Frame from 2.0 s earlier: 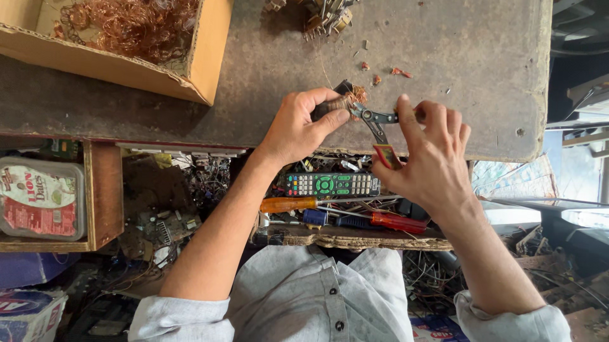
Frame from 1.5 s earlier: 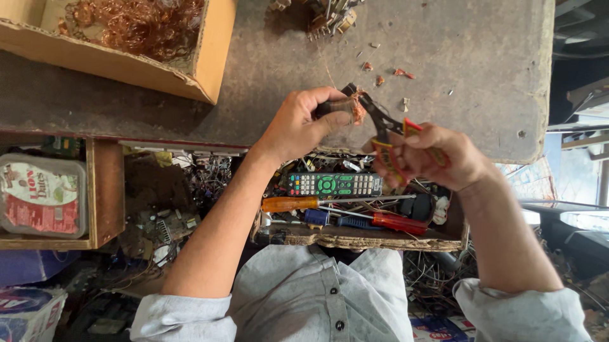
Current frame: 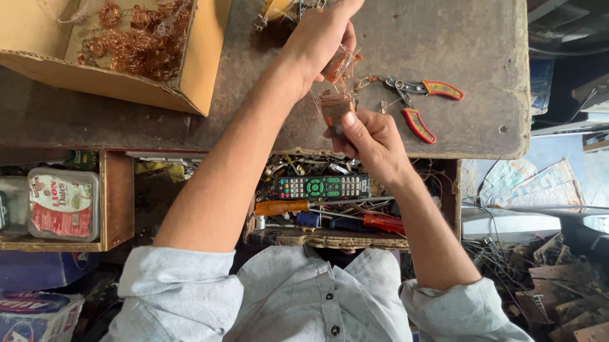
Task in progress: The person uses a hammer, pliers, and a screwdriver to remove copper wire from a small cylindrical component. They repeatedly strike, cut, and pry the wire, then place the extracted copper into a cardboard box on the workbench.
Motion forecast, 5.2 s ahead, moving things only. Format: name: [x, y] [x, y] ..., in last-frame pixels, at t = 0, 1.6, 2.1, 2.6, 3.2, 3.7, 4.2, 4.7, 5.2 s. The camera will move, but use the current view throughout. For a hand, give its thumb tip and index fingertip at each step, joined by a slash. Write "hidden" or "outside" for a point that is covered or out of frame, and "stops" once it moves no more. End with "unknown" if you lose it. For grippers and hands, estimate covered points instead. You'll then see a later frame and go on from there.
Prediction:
small gray metal core wound with copper: [336, 108] [486, 188] [453, 166] [412, 139] [385, 158] [443, 196] [440, 161] [409, 157] [421, 145]
copper wire strands: [341, 66] hidden hidden [346, 189] [222, 191] stops
right hand: [340, 120]/[331, 132] [496, 190]/[481, 184] outside/[607, 231] [417, 145]/[399, 151] [395, 165]/[378, 177] [462, 199]/[447, 197] [449, 166]/[430, 168] [414, 166]/[401, 169] [419, 153]/[406, 157]

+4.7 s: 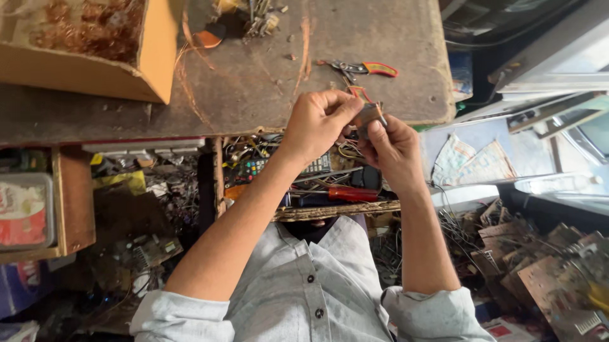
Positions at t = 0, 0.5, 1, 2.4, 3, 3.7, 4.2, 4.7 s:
small gray metal core wound with copper: [368, 116] [377, 102] [360, 94] [423, 138] [372, 128] [400, 150] [430, 164] [406, 127]
left hand: [360, 101]/[364, 109] [360, 82]/[372, 88] [345, 77]/[352, 85] unknown
right hand: [374, 124]/[363, 131] [376, 109]/[366, 116] [369, 106]/[367, 96] [432, 145]/[422, 148] [383, 134]/[372, 136] [410, 155]/[399, 158] [449, 172]/[436, 174] [415, 135]/[410, 136]

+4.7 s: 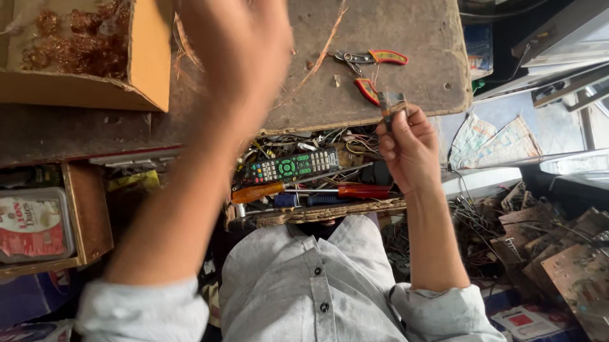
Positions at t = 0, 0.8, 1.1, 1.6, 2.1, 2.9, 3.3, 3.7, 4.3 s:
small gray metal core wound with copper: [392, 105] [352, 114] [349, 114] [347, 111] [298, 109] [309, 114] [311, 111] [327, 105] [310, 56]
left hand: [300, 9]/[301, 22] [336, 112]/[334, 111] [340, 65]/[335, 69] [323, 123]/[322, 113] [298, 118]/[302, 106] [309, 125]/[293, 93] [308, 114]/[303, 92] [317, 102]/[318, 90] [282, 43]/[283, 39]
right hand: [402, 114]/[397, 115] [355, 119]/[356, 120] [346, 120]/[347, 121] [360, 116]/[350, 117] [352, 136]/[362, 111] [323, 107]/[322, 103] [322, 114]/[319, 107] [329, 113]/[330, 99] [321, 54]/[321, 38]

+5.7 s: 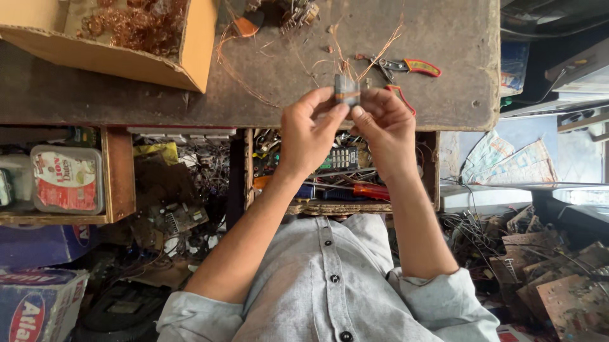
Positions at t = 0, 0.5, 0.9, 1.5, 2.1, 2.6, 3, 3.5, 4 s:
small gray metal core wound with copper: [347, 92] [336, 102] [326, 100] [328, 98] [326, 102] [348, 105] [348, 109] [334, 113] [327, 111]
left hand: [345, 107]/[343, 90] [339, 113]/[332, 100] [323, 104]/[321, 97] [327, 108]/[321, 94] [326, 112]/[319, 90] [333, 121]/[337, 106] [337, 126]/[323, 101] [327, 119]/[324, 106] [330, 115]/[323, 103]
right hand: [360, 106]/[365, 90] [349, 97]/[352, 93] [349, 95]/[346, 102] [370, 99]/[369, 96] [353, 105]/[362, 104] [355, 111]/[342, 104] [359, 112]/[345, 106] [341, 116]/[350, 94] [342, 109]/[347, 102]

